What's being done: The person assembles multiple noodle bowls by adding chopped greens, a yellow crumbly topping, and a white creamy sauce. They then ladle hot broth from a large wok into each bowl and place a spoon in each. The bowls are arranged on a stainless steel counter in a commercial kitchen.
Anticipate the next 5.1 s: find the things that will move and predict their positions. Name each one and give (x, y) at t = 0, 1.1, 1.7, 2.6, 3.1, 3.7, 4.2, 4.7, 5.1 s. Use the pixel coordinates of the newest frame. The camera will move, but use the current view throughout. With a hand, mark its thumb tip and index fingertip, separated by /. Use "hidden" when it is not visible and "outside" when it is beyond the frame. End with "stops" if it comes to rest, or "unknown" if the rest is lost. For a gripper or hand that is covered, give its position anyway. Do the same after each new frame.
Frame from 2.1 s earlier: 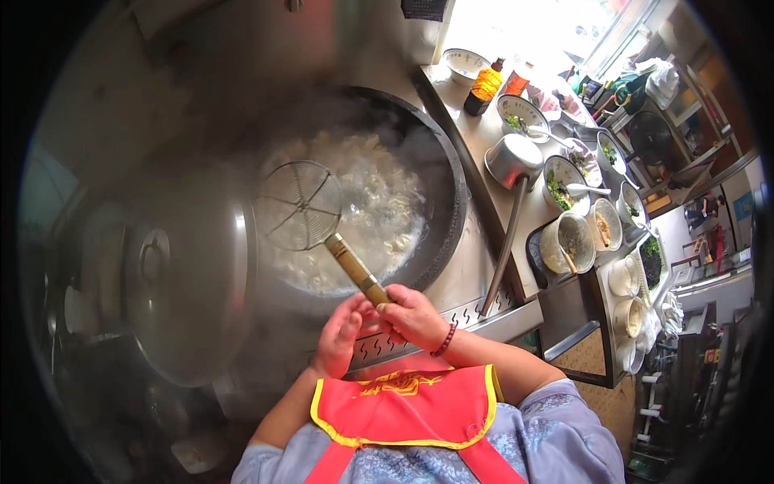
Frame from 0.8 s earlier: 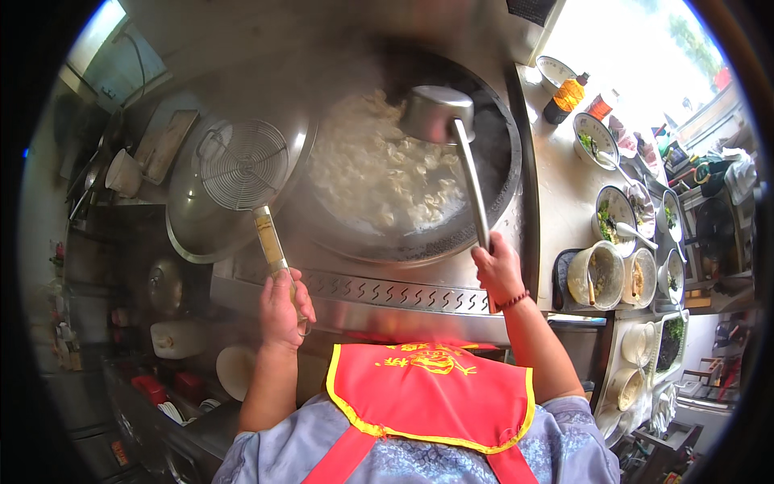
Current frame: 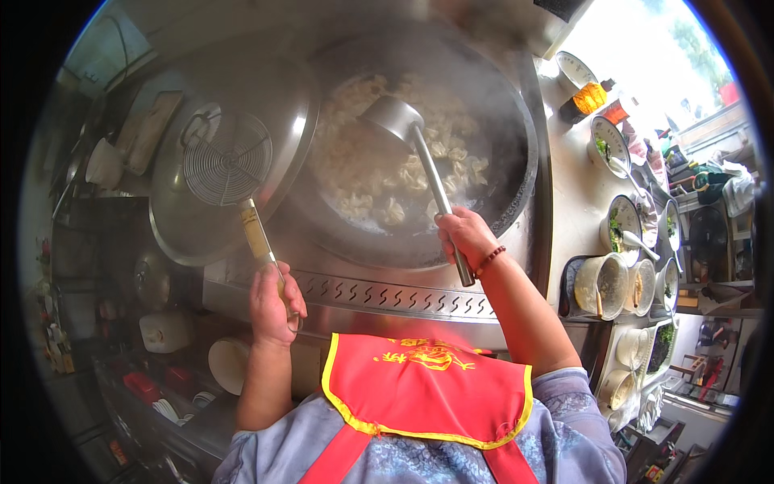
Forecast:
wire skimmer with bamboo handle: (242, 196) (252, 190) (315, 178) (400, 168) (380, 167) (394, 188) (413, 214) (400, 214) (396, 213)
long-handled steel ladle: (408, 127) (425, 137) (511, 89) (441, 136) (427, 159) (626, 176) (695, 232) (700, 254) (700, 259)
left hand: (268, 264)/(284, 268) (275, 262)/(292, 265) (309, 260)/(323, 252) (404, 204)/(407, 206) (394, 214)/(393, 216) (387, 262)/(386, 267) (414, 286)/(412, 289) (404, 284)/(402, 286) (400, 284)/(399, 284)
right hand: (442, 218)/(444, 223) (454, 222)/(443, 228) (525, 247)/(512, 239) (469, 231)/(478, 232) (459, 238)/(457, 242) (615, 289)/(600, 280) (688, 290)/(682, 285) (691, 280)/(691, 284) (691, 281)/(690, 284)

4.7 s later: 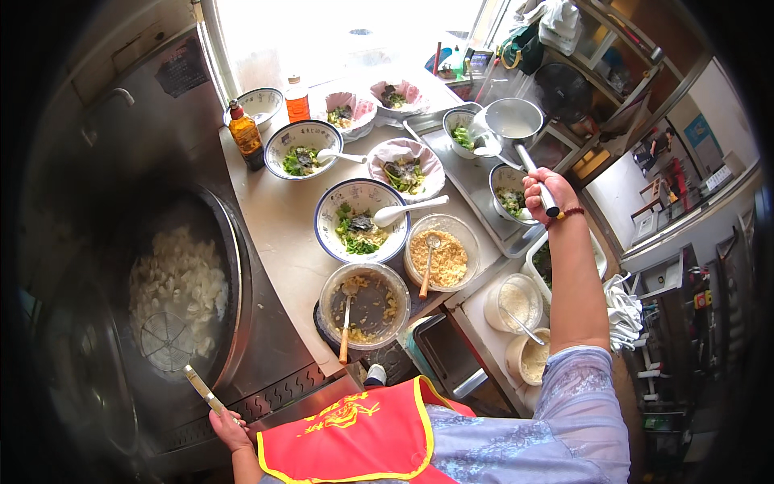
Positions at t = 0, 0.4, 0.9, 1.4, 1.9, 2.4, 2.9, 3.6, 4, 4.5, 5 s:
wire skimmer with bamboo handle: (183, 362) (181, 362) (182, 363) (182, 361) (184, 357) (186, 353) (187, 353) (184, 355) (184, 358) (142, 331) (170, 320)
long-handled steel ladle: (515, 133) (525, 136) (524, 134) (541, 149) (571, 198) (582, 201) (576, 186) (554, 167) (504, 114) (281, 122) (157, 280)
left hand: (221, 408)/(224, 408) (219, 409)/(222, 408) (219, 409)/(222, 409) (219, 408)/(222, 407) (220, 404)/(223, 405) (219, 402)/(223, 405) (221, 403)/(224, 404) (219, 406)/(223, 407) (222, 407)/(225, 406) (171, 382)/(175, 380) (187, 342)/(189, 339)
right hand: (529, 171)/(532, 176) (534, 171)/(536, 174) (534, 168)/(536, 172) (570, 208)/(559, 209) (579, 262)/(576, 264) (580, 269)/(580, 273) (572, 257)/(572, 260) (559, 232)/(558, 235) (509, 200)/(513, 199) (391, 258)/(380, 237) (210, 331)/(215, 326)

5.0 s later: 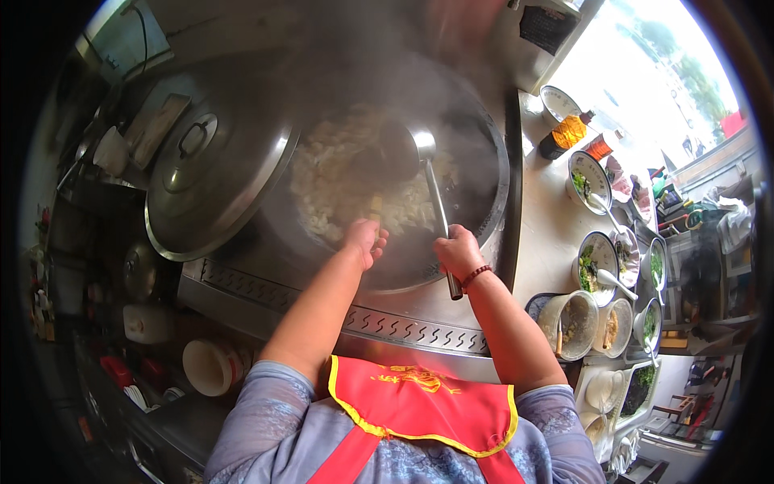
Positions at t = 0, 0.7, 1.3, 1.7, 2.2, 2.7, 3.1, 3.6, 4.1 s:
wire skimmer with bamboo handle: (376, 191) (365, 185) (360, 237) (360, 241) (358, 243) (351, 243) stops
long-handled steel ladle: (420, 155) (417, 180) (636, 248) (677, 292) (681, 249) (676, 230) (675, 226) (678, 217) (679, 220)
left hand: (377, 223)/(379, 223) (360, 231)/(358, 230) (351, 302)/(353, 309) (355, 308)/(354, 314) (356, 314)/(356, 318) (352, 317)/(353, 318) stops
right hand: (439, 243)/(442, 242) (444, 254)/(449, 263) (607, 356)/(598, 339) (654, 359)/(649, 348) (675, 287)/(671, 283) (670, 253)/(671, 256) (668, 250)/(668, 255) (666, 240)/(666, 241) (670, 248)/(669, 251)

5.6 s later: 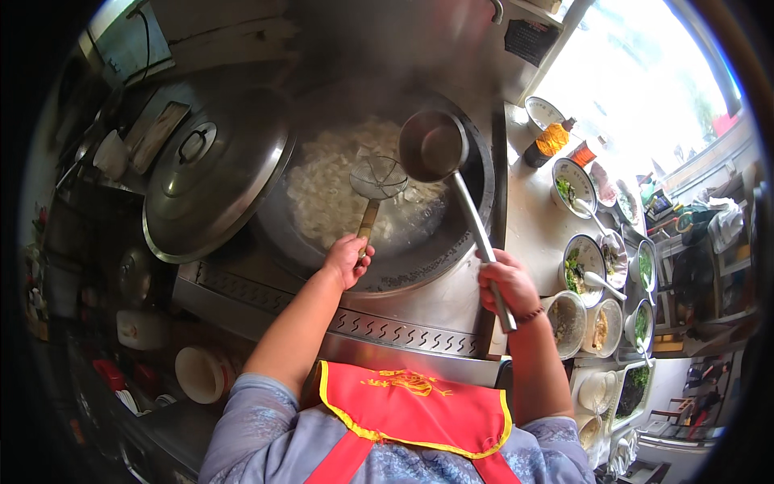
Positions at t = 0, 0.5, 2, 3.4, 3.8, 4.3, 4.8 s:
wire skimmer with bamboo handle: (375, 194) (365, 202) (369, 244) (355, 245) (352, 246) (351, 247) (361, 245)
long-handled steel ladle: (446, 165) (395, 174) (646, 207) (646, 201) (655, 207) (653, 214) (641, 199)
left hand: (364, 238)/(365, 242) (365, 234)/(367, 235) (362, 317)/(361, 317) (358, 321)/(354, 315) (355, 323)/(352, 315) (355, 323)/(351, 316) (361, 320)/(357, 314)
right hand: (486, 269)/(481, 258) (411, 251)/(414, 252) (648, 254)/(643, 253) (647, 234)/(643, 237) (653, 238)/(650, 240) (653, 248)/(648, 247) (640, 244)/(637, 244)

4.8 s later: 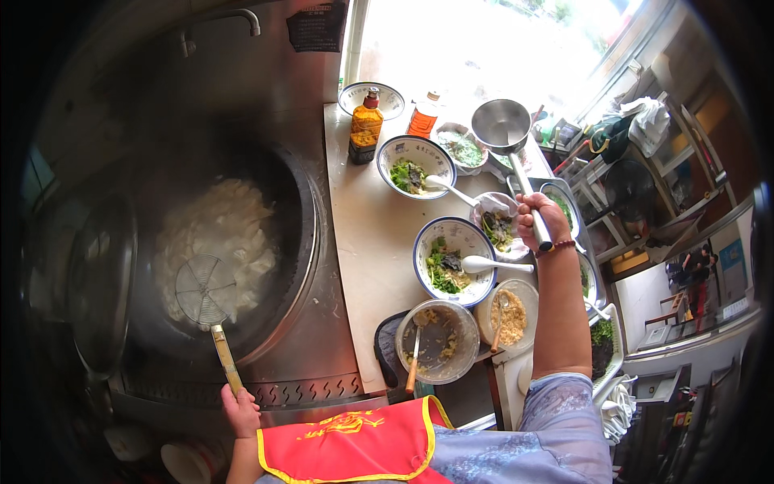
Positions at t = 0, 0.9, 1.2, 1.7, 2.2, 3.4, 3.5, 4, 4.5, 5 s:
wire skimmer with bamboo handle: (214, 318) (220, 313) (156, 286) (194, 262) (206, 272) (225, 317) stops
long-handled steel ladle: (507, 143) (460, 149) (442, 111) (214, 219) (209, 249) (457, 169) (460, 169) (474, 164) (477, 166) (524, 190)
left hand: (241, 388)/(238, 383) (235, 386)/(241, 386) (179, 372)/(183, 370) (204, 306)/(204, 306) (217, 301)/(219, 301) (245, 390)/(246, 390) stops
right hand: (526, 197)/(522, 198) (471, 265)/(476, 255) (444, 300)/(448, 277) (259, 319)/(264, 314) (235, 317)/(241, 320) (485, 250)/(476, 250) (488, 247)/(479, 247) (499, 233)/(492, 235) (504, 235)/(494, 236) (553, 278)/(537, 275)

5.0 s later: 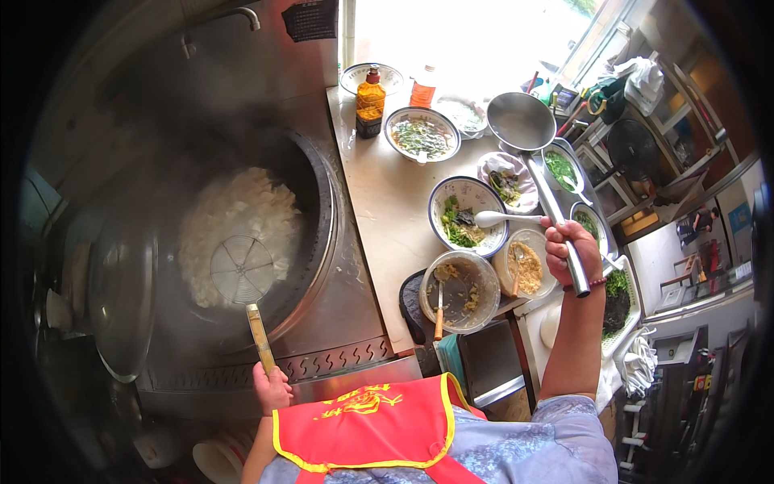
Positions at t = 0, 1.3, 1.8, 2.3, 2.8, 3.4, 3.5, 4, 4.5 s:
wire skimmer with bamboo handle: (249, 298) (249, 296) (214, 260) (240, 253) (218, 259) (237, 303) (245, 305) (240, 304) (237, 303)
long-handled steel ladle: (524, 143) (570, 166) (412, 120) (254, 207) (233, 243) (373, 176) (438, 169) (568, 186) (571, 190)
left hand: (274, 367)/(275, 365) (273, 365)/(274, 364) (227, 329)/(231, 328) (252, 287)/(255, 287) (234, 295)/(235, 298) (258, 368)/(260, 372) (266, 371)/(268, 374) (264, 370)/(264, 369) (263, 369)/(263, 368)
right hand: (561, 223)/(546, 221) (565, 270)/(567, 264) (471, 295)/(465, 266) (296, 276)/(306, 272) (275, 287)/(276, 290) (455, 315)/(429, 299) (500, 308)/(477, 290) (574, 267)/(567, 262) (582, 271)/(574, 263)

